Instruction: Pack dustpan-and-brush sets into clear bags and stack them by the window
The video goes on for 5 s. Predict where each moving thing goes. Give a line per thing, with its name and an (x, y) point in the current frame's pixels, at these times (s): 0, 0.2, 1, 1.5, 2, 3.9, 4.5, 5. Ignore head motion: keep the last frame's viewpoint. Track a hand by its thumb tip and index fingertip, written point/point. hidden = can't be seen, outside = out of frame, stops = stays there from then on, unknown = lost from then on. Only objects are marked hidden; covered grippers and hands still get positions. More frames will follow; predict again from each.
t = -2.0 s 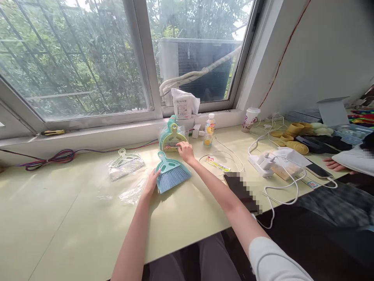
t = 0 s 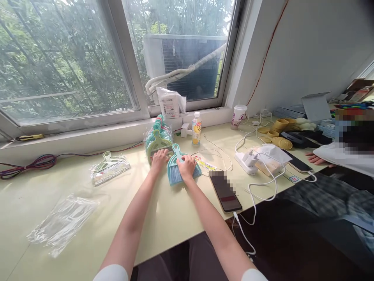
teal dustpan-and-brush set: (182, 168) (177, 170) (175, 172) (174, 173) (167, 182) (164, 187) (161, 189) (161, 190)
green dustpan: (158, 146) (154, 140) (156, 138) (156, 138) (156, 141) stops
green brush with grey bristles: (158, 147) (154, 141) (156, 139) (156, 139) (156, 142) stops
left hand: (167, 157)/(168, 153) (162, 150)/(162, 147) (157, 146)/(157, 140) (156, 148)/(155, 146) (158, 174)/(160, 171) (155, 177)/(159, 175) (157, 177)/(160, 175) (158, 178)/(159, 177)
right hand: (179, 159)/(180, 160) (174, 161)/(176, 162) (171, 163)/(173, 164) (169, 164)/(172, 165) (160, 175)/(163, 174) (161, 176)/(164, 176) stops

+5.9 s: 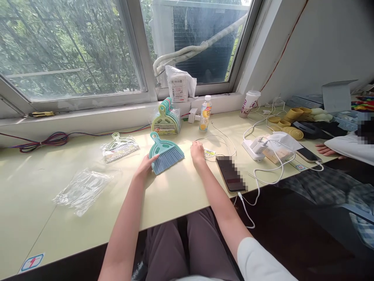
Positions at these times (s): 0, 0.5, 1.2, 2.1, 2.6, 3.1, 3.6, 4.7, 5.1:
teal dustpan-and-brush set: (165, 155) (165, 154) (167, 152) (171, 145) (175, 142) (167, 150) (162, 159) (161, 149) (165, 144)
colourful label card: (209, 154) (204, 146) (164, 161) (173, 151) (177, 147) (171, 153) (170, 160) (165, 155) (169, 150)
clear plastic bag: (83, 190) (83, 190) (83, 190) (74, 196) (137, 155) (137, 154) (128, 153) (155, 142) (161, 137)
left hand: (160, 155)/(160, 152) (160, 155)/(160, 152) (164, 158)/(164, 152) (111, 172)/(105, 167) (145, 156)/(151, 149) (141, 158)/(143, 156) (129, 155)/(130, 153) (151, 148)/(153, 145) (161, 152)/(163, 148)
right hand: (195, 146)/(192, 145) (202, 145)/(201, 143) (167, 155)/(167, 149) (173, 150)/(177, 148) (177, 147)/(180, 146) (172, 152)/(173, 150) (170, 160)/(169, 156) (167, 153)/(169, 150) (169, 150)/(172, 148)

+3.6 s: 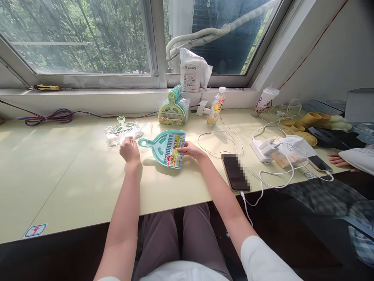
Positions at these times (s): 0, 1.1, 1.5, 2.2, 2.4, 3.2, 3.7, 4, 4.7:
teal dustpan-and-brush set: (167, 148) (167, 139) (172, 134) (175, 129) (175, 129) (176, 130) (175, 130) (174, 129) (173, 133)
colourful label card: (176, 151) (172, 144) (176, 140) (179, 137) (179, 137) (178, 138) stops
clear plastic bag: (133, 138) (162, 130) (169, 125) (172, 122) (172, 123) (173, 125) (172, 125) (172, 124) (170, 128)
left hand: (133, 140)/(134, 138) (156, 136)/(159, 133) (167, 141)/(169, 137) (170, 141)/(164, 136) (168, 140)/(165, 134) (168, 142)/(162, 133) (167, 142)/(160, 133) (167, 142)/(160, 134) (166, 140)/(165, 135)
right hand: (175, 150)/(174, 146) (172, 143)/(174, 140) (175, 140)/(178, 138) (178, 138)/(181, 136) (178, 138)/(181, 136) (186, 134)/(185, 133) (184, 135)/(182, 132) (183, 135)/(182, 132) (179, 138)/(181, 136)

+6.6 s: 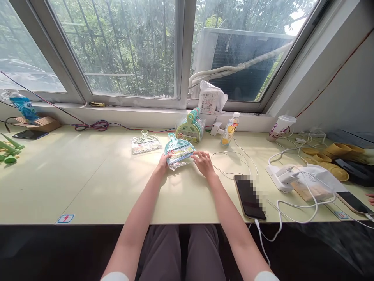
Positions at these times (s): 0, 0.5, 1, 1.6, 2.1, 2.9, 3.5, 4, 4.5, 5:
teal dustpan-and-brush set: (179, 151) (178, 152) (178, 153) (184, 153) (185, 153) (188, 149) (185, 148) (165, 144) (147, 141) (147, 141)
colourful label card: (181, 156) (180, 156) (180, 157) (185, 157) (187, 157) (188, 154) (185, 154) (166, 149) (148, 144) (148, 144)
clear plastic bag: (179, 152) (178, 153) (178, 154) (184, 153) (185, 153) (188, 149) (185, 148) (165, 145) (147, 141) (147, 141)
right hand: (196, 160)/(189, 158) (196, 159)/(194, 160) (192, 157)/(192, 153) (199, 152)/(196, 153) (201, 152)/(197, 150) (199, 155)/(199, 152) (197, 154)/(197, 151) (193, 154)/(193, 151) (191, 157)/(189, 155) (191, 158)/(188, 157)

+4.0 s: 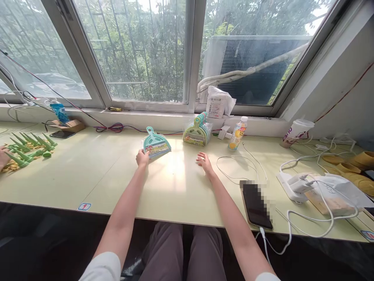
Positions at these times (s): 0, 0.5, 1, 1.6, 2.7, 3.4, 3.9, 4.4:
teal dustpan-and-brush set: (172, 146) (156, 142) stops
colourful label card: (173, 150) (157, 145) stops
clear plastic bag: (172, 146) (156, 143) stops
green dustpan: (195, 134) (195, 134) (195, 134) (196, 131) (189, 148) (189, 154) (184, 161) (198, 150)
green brush with grey bristles: (195, 135) (195, 135) (195, 135) (196, 131) (190, 150) (190, 155) (185, 161) (199, 151)
colourful label card: (195, 138) (195, 138) (195, 138) (195, 136) (193, 155) (195, 160) (191, 164) (202, 155)
clear plastic bag: (195, 134) (195, 134) (195, 134) (195, 131) (189, 149) (186, 154) (175, 159) (146, 159)
right hand: (198, 156)/(198, 153) (196, 158)/(195, 156) (196, 159)/(193, 158) (195, 159)/(192, 158) (196, 156)/(199, 154) (195, 159)/(198, 154) (192, 163)/(193, 157) (203, 155)/(206, 153)

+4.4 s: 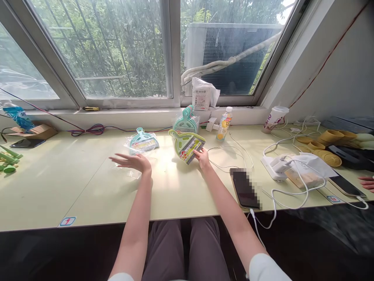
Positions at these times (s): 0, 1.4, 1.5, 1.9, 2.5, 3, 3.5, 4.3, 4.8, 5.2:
green dustpan: (188, 145) (184, 162) (182, 161) (175, 162) (173, 162) (177, 162) (187, 168) (187, 164) (182, 156) (180, 155)
green brush with grey bristles: (188, 146) (189, 160) (198, 156) (201, 160) (201, 162) (192, 161) (187, 166) (187, 164) (182, 157) (181, 156)
colourful label card: (192, 150) (228, 155) (228, 155) (228, 155) (228, 155) (228, 155) (228, 155) (228, 155) (221, 153) (203, 141)
clear plastic bag: (133, 162) (129, 168) stops
left hand: (140, 153)/(120, 151) (179, 151)/(180, 156) (175, 151)/(175, 157) (165, 155)/(166, 158) (165, 154)/(163, 156) (172, 153)/(170, 156) (184, 158)/(184, 156) (182, 160)/(182, 161) (176, 155)/(176, 151) (175, 155)/(174, 151)
right hand: (193, 150)/(196, 147) (192, 148)/(189, 154) (197, 147)/(192, 152) (199, 153)/(199, 154) (197, 156)/(200, 156) (192, 153)/(194, 154) (188, 152)/(191, 149) (200, 148)/(197, 150) (218, 153)/(217, 151) (207, 146)/(208, 140)

